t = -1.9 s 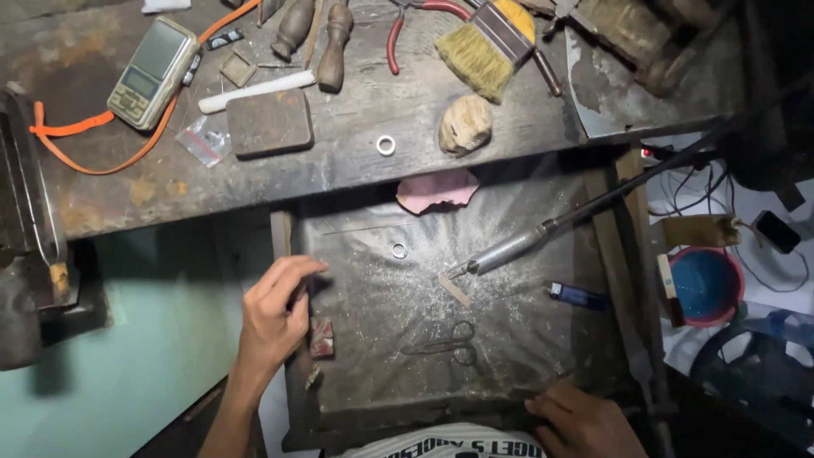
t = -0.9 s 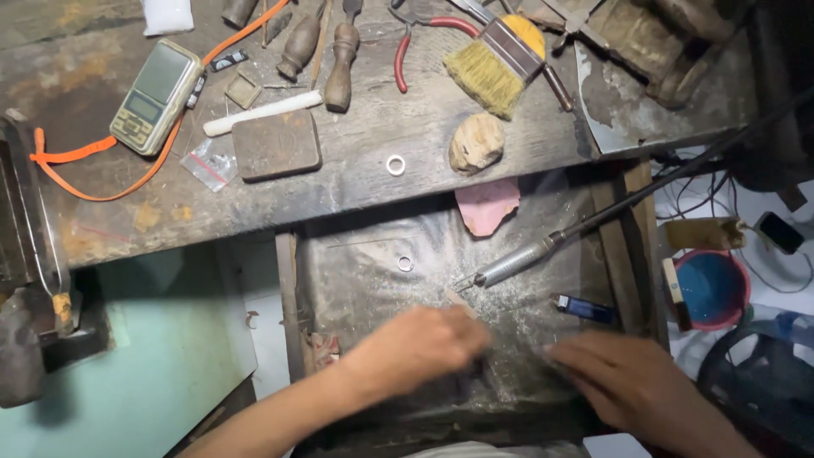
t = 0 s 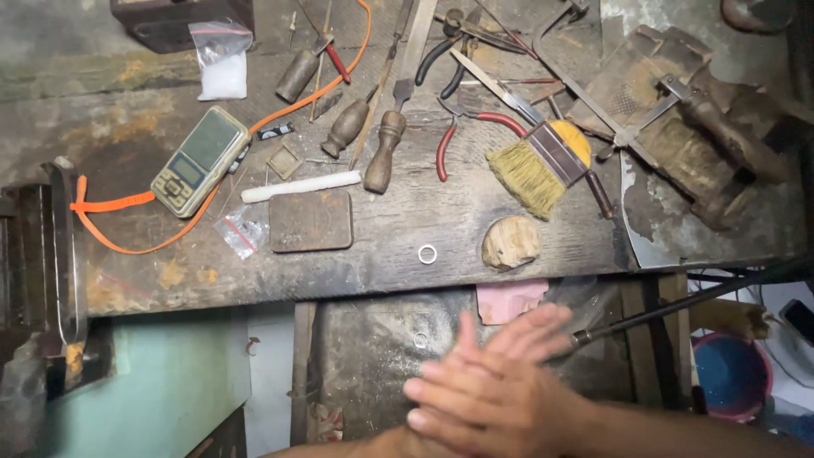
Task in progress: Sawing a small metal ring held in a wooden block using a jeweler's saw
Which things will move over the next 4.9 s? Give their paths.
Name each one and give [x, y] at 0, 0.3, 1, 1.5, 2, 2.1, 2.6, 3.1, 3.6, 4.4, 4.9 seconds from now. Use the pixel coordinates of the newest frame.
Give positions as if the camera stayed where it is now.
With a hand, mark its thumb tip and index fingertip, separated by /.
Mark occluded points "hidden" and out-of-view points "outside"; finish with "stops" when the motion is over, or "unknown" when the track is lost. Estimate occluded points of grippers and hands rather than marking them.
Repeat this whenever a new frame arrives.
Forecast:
silver ring: [427, 254] [427, 254] [427, 254] [427, 254] [427, 254] [427, 254] [427, 254] [428, 272] [420, 272] [408, 269] [408, 266]
rusty flat metal tin: [310, 220] [310, 220] [310, 220] [317, 225] [329, 257] [315, 253] [303, 247] stops
silver rotary handpiece with black shaft: [572, 341] [572, 341] [572, 341] [530, 360] [530, 359] [527, 360] [601, 300] [781, 80] [723, 85] [709, 82] [715, 98]
jeweler's saw: [626, 135] [626, 135] [626, 135] [626, 135] [626, 135] [626, 135] [626, 135] [626, 135] [626, 135] [649, 82] [641, 91]
left hand: [445, 300]/[516, 295] [401, 350]/[518, 360] [448, 380]/[472, 398] [315, 263]/[281, 200] [325, 298]/[289, 237] [314, 289]/[276, 234] [383, 296]/[375, 253] [415, 284]/[427, 271] [427, 282]/[420, 273] [408, 278]/[404, 275] [401, 275]/[403, 276]
right hand: [468, 426]/[447, 389] [569, 418]/[545, 354] [528, 368]/[523, 326] [555, 368]/[545, 340] [560, 367]/[546, 340] [554, 368]/[544, 339] [624, 321]/[636, 284] [786, 119]/[810, 85] [762, 107]/[780, 86] [740, 81]/[762, 47] [542, 196]/[549, 122]

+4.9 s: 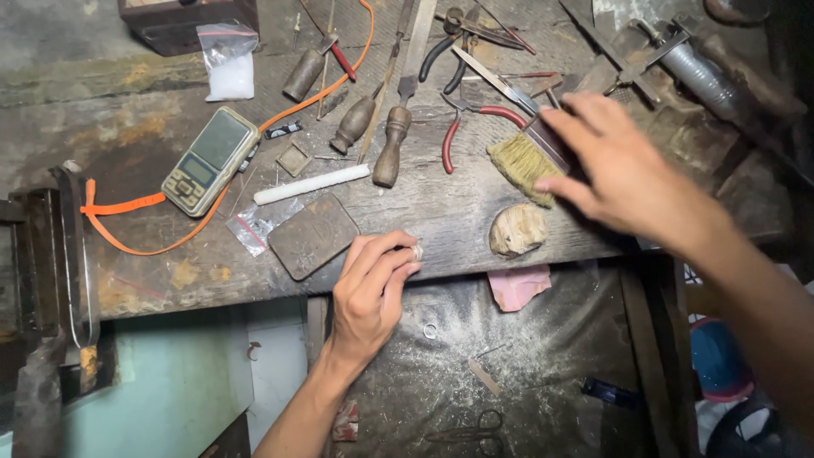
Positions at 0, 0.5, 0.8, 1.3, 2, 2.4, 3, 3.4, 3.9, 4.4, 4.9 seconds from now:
silver ring: [416, 252] [445, 316] [447, 333] [451, 363] [418, 342] hidden hidden hidden [460, 334] [437, 251] [437, 251]
yellow paintbrush: [535, 155] [598, 281] [513, 416] [550, 304] [472, 305] [417, 306] [465, 365] [496, 331] [643, 223] [592, 192] [592, 192]
left hand: [411, 258]/[413, 259] [453, 331]/[451, 295] [462, 347]/[475, 355] [454, 372]/[460, 366] [424, 347]/[427, 334] [429, 354]/[433, 345] [450, 373]/[446, 343] [443, 346]/[457, 349] [456, 342]/[459, 336] [501, 323]/[485, 330] [497, 373]/[516, 362]
right hand: [541, 180]/[546, 109] [586, 279]/[618, 235] [515, 415]/[523, 366] [605, 341]/[574, 298] [473, 229]/[459, 166] [463, 353]/[438, 312] [516, 379]/[520, 341] [518, 342]/[526, 310] [655, 238]/[700, 190] [620, 234]/[623, 262] [525, 352]/[479, 312]

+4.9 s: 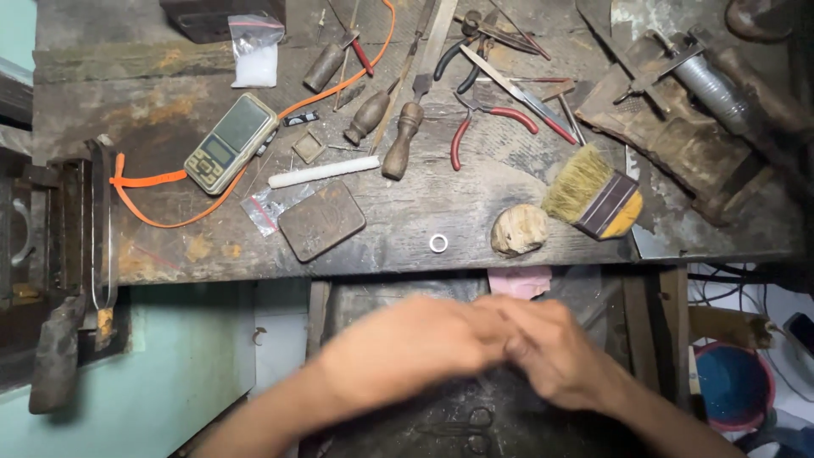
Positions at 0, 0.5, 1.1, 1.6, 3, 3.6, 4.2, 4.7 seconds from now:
brown box with hinged lid: [219, 18] [219, 1] [224, 0] outside [494, 332] [489, 322] [489, 314] [493, 323]
bundle of clear plastic bags: hidden hidden hidden hidden [460, 308] [474, 303] [497, 289] [674, 271]
left hand: [487, 366]/[506, 356] [221, 41]/outside [228, 43]/outside [206, 45]/outside [470, 389]/[443, 262] [469, 382]/[433, 248] [471, 371]/[432, 241] [481, 388]/[443, 250]
right hand: [514, 345]/[475, 306] [496, 335]/[495, 298] [502, 319]/[498, 292] [505, 316]/[500, 291] [511, 347]/[470, 330] [523, 311]/[497, 294] [534, 313]/[506, 297] [711, 282]/[721, 271]

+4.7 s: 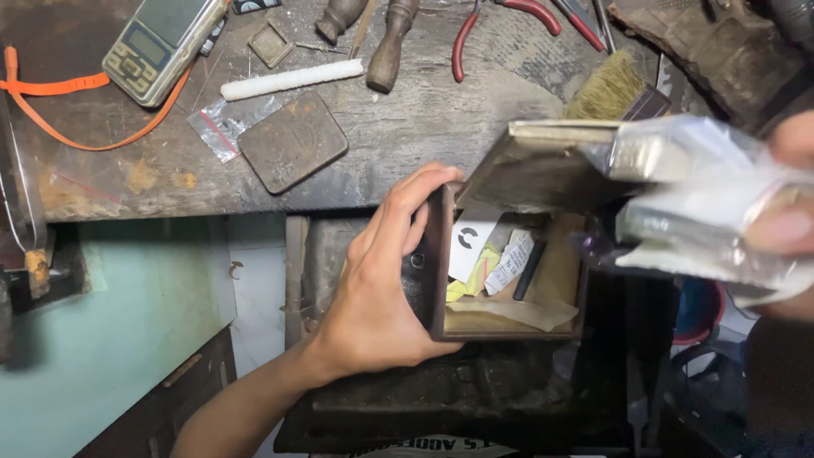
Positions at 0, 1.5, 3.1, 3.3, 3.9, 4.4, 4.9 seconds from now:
yellow paintbrush: [619, 98] [619, 98] [619, 98] [619, 98] [619, 98] [619, 98] [676, 142]
brown box with hinged lid: [511, 265] [507, 267] outside outside outside stops
bundle of clear plastic bags: [706, 204] [542, 251] hidden hidden hidden hidden hidden
left hand: [493, 335]/[455, 176] [490, 337]/[442, 177] outside outside [450, 234]/[440, 220] [453, 289]/[493, 285] [434, 215]/[452, 199]
right hand: [749, 215]/[761, 203] [567, 282]/[505, 262] [665, 303]/[681, 221] [664, 303]/[672, 222] [561, 250]/[572, 209] [648, 195]/[690, 141] [668, 160]/[708, 134]

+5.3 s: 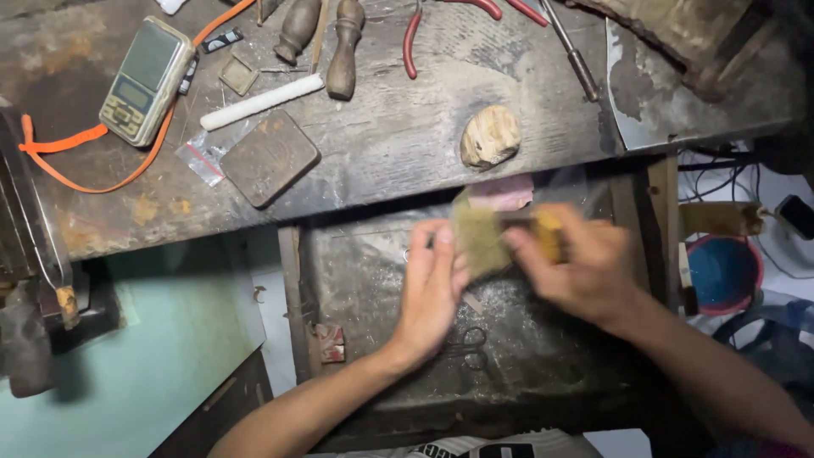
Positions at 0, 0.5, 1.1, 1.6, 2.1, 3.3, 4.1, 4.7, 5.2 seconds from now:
silver ring: hidden hidden [431, 301] [387, 300] [387, 289] [424, 255] [435, 257] [443, 259] [464, 162]
yellow paintbrush: [506, 238] [607, 81] [603, 81] [603, 81] [603, 81] [603, 81] [489, 295] [594, 162] outside
pink scrap of sheet: [502, 195] [498, 200] [484, 254] stops
left hand: [450, 237]/[460, 232] [486, 251]/[509, 228] [445, 320]/[439, 302] [407, 317]/[387, 302] [393, 293]/[398, 281] [427, 267]/[432, 256] [430, 259]/[443, 255] [435, 264]/[445, 239] [463, 168]/[465, 144]
right hand: [517, 237]/[536, 218] [606, 113]/[658, 40] [581, 207]/[577, 196] [470, 180]/[484, 182] [420, 265]/[421, 260] [624, 42]/[649, 11] [491, 291]/[511, 245] [583, 169]/[630, 117] outside

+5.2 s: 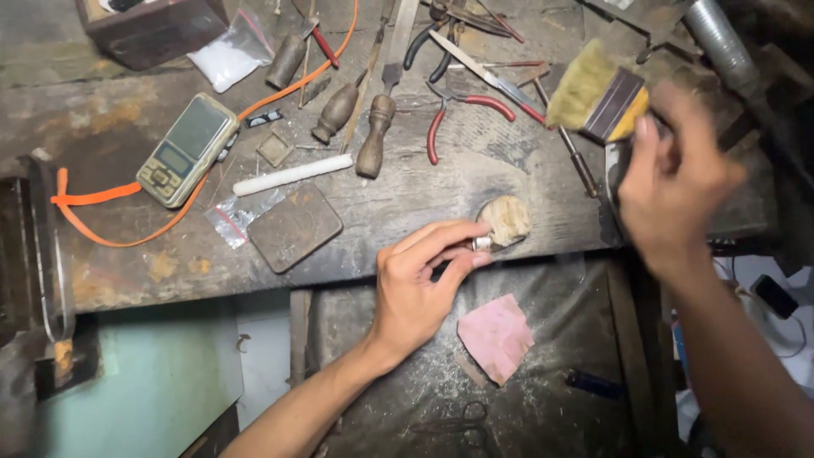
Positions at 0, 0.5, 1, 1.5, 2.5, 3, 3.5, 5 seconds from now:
silver ring: [482, 243] [476, 242] [473, 244] [488, 238] [466, 231] [466, 231] [466, 231] [493, 219]
white wax stick: [293, 174] [293, 174] [293, 174] [293, 174] [300, 166] [375, 204] [443, 302] [308, 158]
jeweler's saw: [651, 36] [651, 36] [651, 36] [651, 36] [602, 250] [589, 308] [535, 330] [665, 265]
left hand: [483, 251]/[486, 231] [474, 248]/[460, 204] [476, 256]/[458, 207] [492, 251]/[493, 230] [266, 195]/[297, 156] [357, 233]/[365, 216] [432, 306]/[455, 281] [491, 225]/[495, 211]
right hand: [650, 120]/[659, 88] [566, 259]/[567, 245] unknown

